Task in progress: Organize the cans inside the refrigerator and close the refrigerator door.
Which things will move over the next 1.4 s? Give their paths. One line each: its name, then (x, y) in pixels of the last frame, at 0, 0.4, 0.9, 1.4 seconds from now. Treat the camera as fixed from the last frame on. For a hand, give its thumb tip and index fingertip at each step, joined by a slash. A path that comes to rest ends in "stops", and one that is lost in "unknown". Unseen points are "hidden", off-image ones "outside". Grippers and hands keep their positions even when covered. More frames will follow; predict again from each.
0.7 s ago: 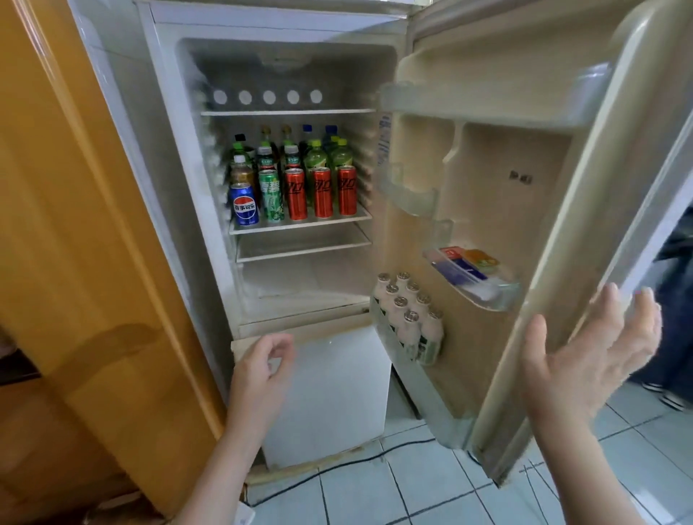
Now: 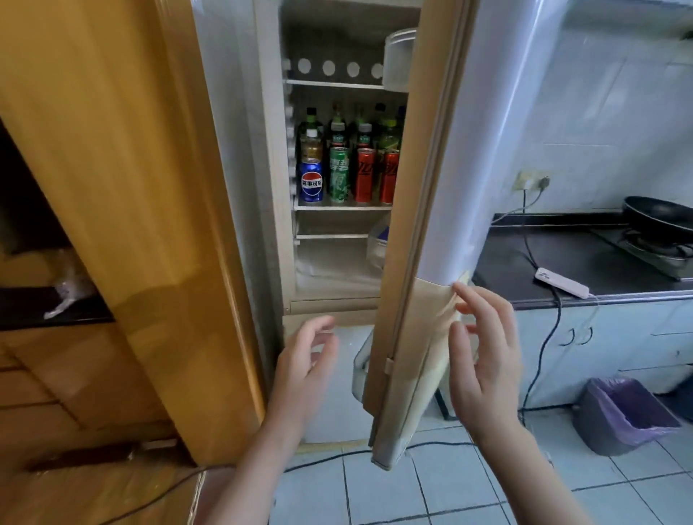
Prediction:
white refrigerator door: (449, 206) (399, 156) (387, 141) (381, 143)
left hand: (336, 334)/(341, 319) (328, 263)/(290, 237) (321, 217)/(262, 197) (315, 212)/(263, 192)
right hand: (463, 319)/(454, 285) (384, 250)/(388, 220) (384, 222)/(382, 187) (374, 215)/(374, 185)

